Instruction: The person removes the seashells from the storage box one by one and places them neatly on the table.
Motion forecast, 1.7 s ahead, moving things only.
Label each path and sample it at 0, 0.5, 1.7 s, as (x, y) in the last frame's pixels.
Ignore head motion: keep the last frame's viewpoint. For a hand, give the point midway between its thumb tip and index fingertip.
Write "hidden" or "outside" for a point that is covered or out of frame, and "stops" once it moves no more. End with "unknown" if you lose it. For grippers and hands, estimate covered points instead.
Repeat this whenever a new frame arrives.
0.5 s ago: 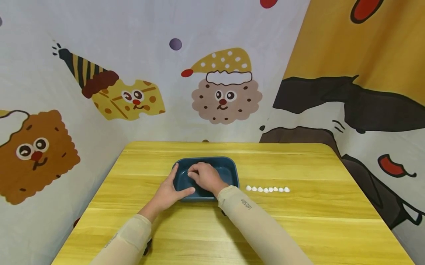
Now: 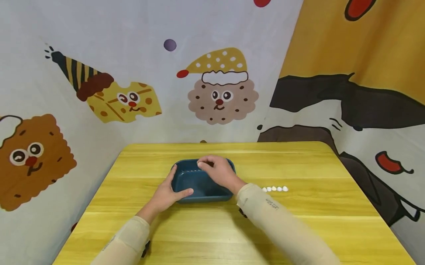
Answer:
small white seashell: (199, 163) (295, 162) (295, 189)
right hand: (200, 164) (293, 164) (298, 190)

